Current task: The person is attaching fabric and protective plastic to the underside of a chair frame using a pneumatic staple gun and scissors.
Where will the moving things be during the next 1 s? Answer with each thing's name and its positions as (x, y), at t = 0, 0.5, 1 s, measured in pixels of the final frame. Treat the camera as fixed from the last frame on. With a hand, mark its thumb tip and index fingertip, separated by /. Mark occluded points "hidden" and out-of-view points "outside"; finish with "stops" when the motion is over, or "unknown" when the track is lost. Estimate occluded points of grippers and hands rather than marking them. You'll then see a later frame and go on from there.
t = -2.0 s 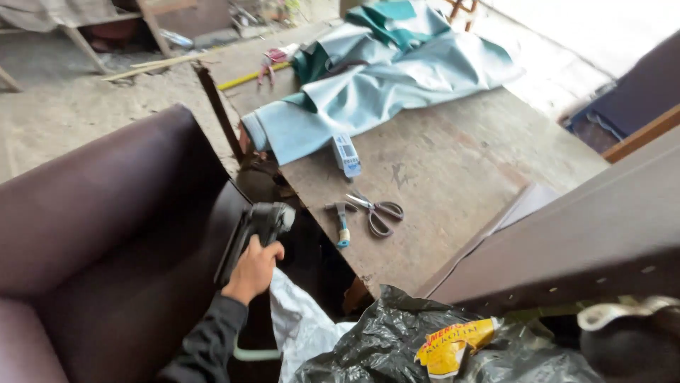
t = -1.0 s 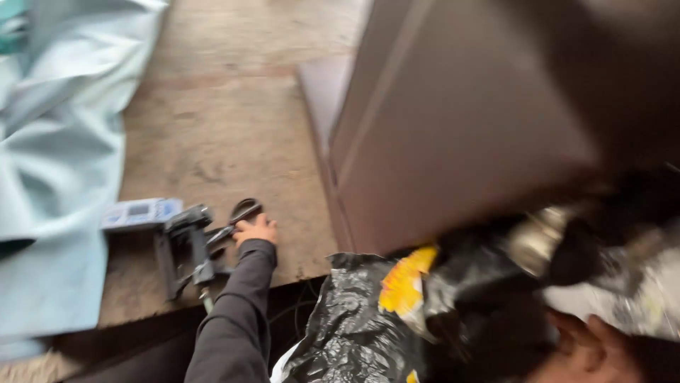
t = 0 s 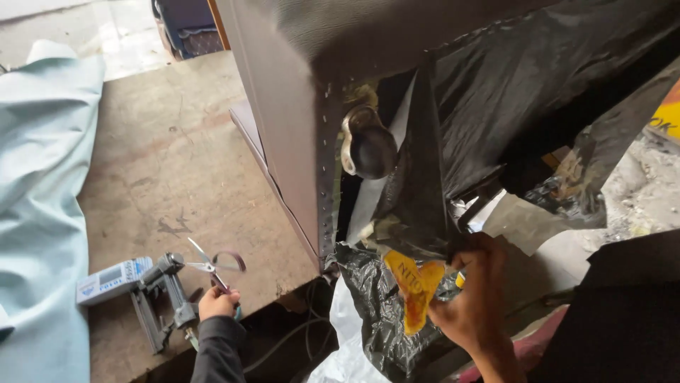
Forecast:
dark-handled scissors: (214, 268) (180, 208) (230, 202)
black plastic sheet with white backing: (489, 138) (480, 204) (448, 170)
black plastic offcut with yellow label: (398, 309) (397, 332) (312, 278)
left hand: (236, 295)/(233, 288) (202, 230)/(193, 215) (263, 238)/(267, 193)
right hand: (420, 293)/(458, 268) (513, 336)/(515, 314) (289, 334)/(319, 320)

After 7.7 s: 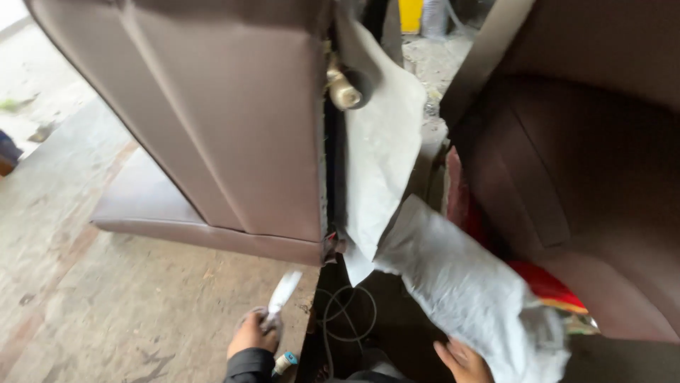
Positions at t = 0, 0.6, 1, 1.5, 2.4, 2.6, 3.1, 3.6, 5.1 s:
dark-handled scissors: (275, 305) (224, 321) (224, 341) stops
black plastic sheet with white backing: (382, 149) (372, 135) (345, 130) (349, 92) (305, 103) (304, 96) (306, 89) (297, 78) (297, 88)
left hand: (279, 323)/(269, 316) (233, 322)/(216, 336) (326, 238)/(302, 231) (302, 244)/(298, 237) (361, 228)/(342, 248) (352, 223)/(344, 226) (329, 246)/(326, 248) (329, 230)/(328, 233) (345, 224)/(333, 232)
right hand: (428, 334)/(440, 320) (330, 227)/(367, 244) (328, 222)/(325, 224) (351, 222)/(338, 228) (355, 215)/(345, 208) (350, 210)/(349, 200) (338, 220)/(341, 211) (336, 222)/(334, 213) (335, 214)/(341, 204)

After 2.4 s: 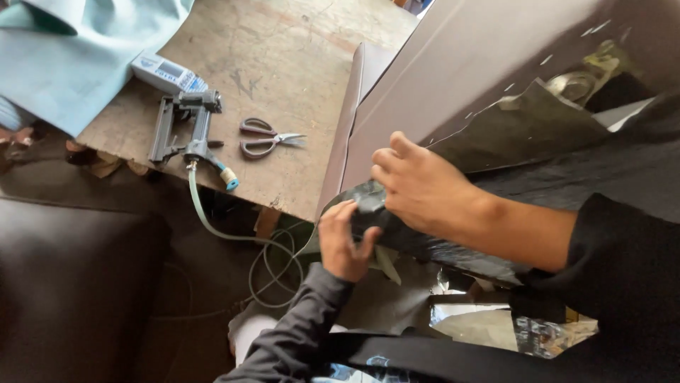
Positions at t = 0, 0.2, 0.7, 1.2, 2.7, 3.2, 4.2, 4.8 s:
black plastic sheet with white backing: (521, 176) (529, 176) (540, 175) (552, 165) (536, 173) (535, 168) (566, 162) (534, 170)
left hand: (377, 226)/(353, 204) (381, 224)/(377, 214) (354, 200)/(352, 197) (371, 201)/(369, 199) (380, 219)/(371, 201) (374, 240)/(367, 224) (360, 203)/(356, 204) (362, 198)/(351, 206)
right hand: (395, 200)/(401, 192) (400, 191)/(412, 193) (388, 176)/(398, 181) (384, 183)/(394, 183) (391, 202)/(403, 209) (397, 214)/(408, 227) (381, 179)/(383, 173) (378, 171)/(384, 174)

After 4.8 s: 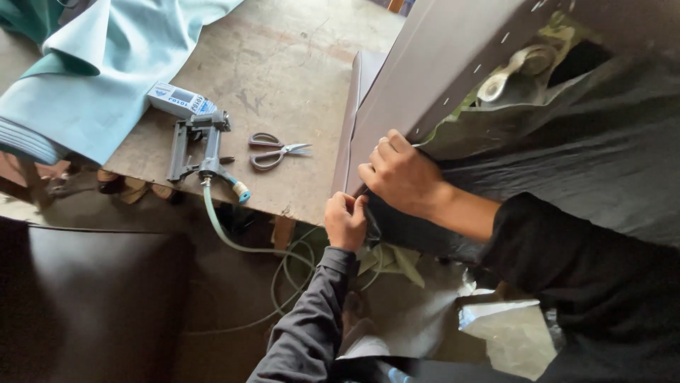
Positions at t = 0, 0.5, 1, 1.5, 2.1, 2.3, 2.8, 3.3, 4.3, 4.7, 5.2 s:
pneumatic staple gun: (200, 147) (200, 147) (198, 137) (218, 143) (340, 222) (342, 221) (339, 222) (351, 223) (366, 214) (370, 216) (376, 212)
black plastic sheet with white backing: (537, 154) (535, 158) (513, 178) (565, 154) (535, 163) (544, 165) (537, 160) (562, 162) (582, 152) (591, 158) (607, 150)
left hand: (364, 196)/(354, 205) (277, 167)/(270, 171) (221, 151)/(200, 136) (247, 164)/(243, 154) (327, 255)/(343, 217) (327, 257)/(342, 218) (336, 246)/(330, 224) (342, 246)/(347, 211) (355, 239)/(357, 204) (351, 243)/(358, 209) (359, 242)/(368, 196)
right hand: (371, 166)/(377, 169) (371, 158)/(374, 158) (370, 155)/(372, 155) (379, 159)/(384, 163) (379, 158)/(386, 167) (378, 158)/(387, 171) (387, 179)/(397, 164) (397, 157)/(411, 149) (405, 140)/(427, 152) (411, 149)/(414, 143) (415, 139)/(424, 132)

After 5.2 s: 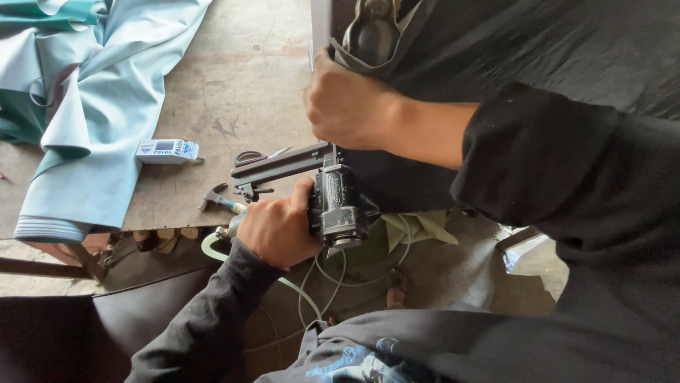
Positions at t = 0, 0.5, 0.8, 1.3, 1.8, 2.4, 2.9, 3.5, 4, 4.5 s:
pneumatic staple gun: (317, 194) (319, 190) (308, 230) (270, 278) (179, 216) (200, 174) (181, 180) stops
black plastic sheet with white backing: (505, 59) (509, 60) (487, 91) (482, 108) (494, 148) (508, 44) outside (547, 16) (546, 16) (507, 30)
left hand: (317, 224)/(311, 181) (319, 210)/(310, 183) (315, 264)/(307, 223) (286, 287)/(281, 288) (197, 229)/(170, 220) (225, 189)/(211, 182) (321, 116)/(308, 87) (360, 105)/(359, 91) (334, 83)/(334, 78) (324, 101)/(335, 81)
right hand: (332, 116)/(340, 106) (331, 108)/(352, 109) (340, 179)/(344, 179) (339, 189)/(339, 203) (331, 193)/(336, 210) (365, 97)/(388, 84) (334, 51)/(344, 58) (407, 90)/(417, 100) (344, 61)/(361, 51) (379, 128)/(406, 78)

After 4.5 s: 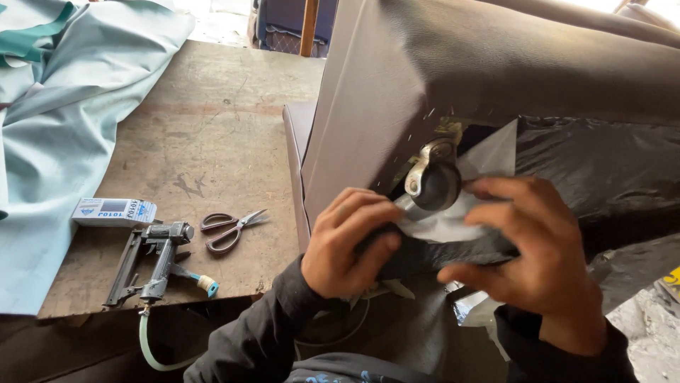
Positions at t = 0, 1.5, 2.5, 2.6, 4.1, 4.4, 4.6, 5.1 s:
black plastic sheet with white backing: (552, 186) (613, 192) (546, 188) (542, 186) (547, 202) (560, 189) (574, 186) (560, 175)
left hand: (396, 232)/(401, 210) (414, 192)/(395, 173) (388, 230)/(409, 218) (367, 222)/(384, 201) (378, 194)/(390, 181) (380, 187)/(395, 179) (366, 187)/(388, 189) (376, 203)/(370, 199)
right hand: (447, 260)/(471, 216) (440, 194)/(499, 156) (419, 227)/(456, 196) (406, 226)/(456, 211) (399, 214)/(420, 201) (394, 203)/(432, 194) (392, 178)/(376, 172) (411, 154)/(426, 181)

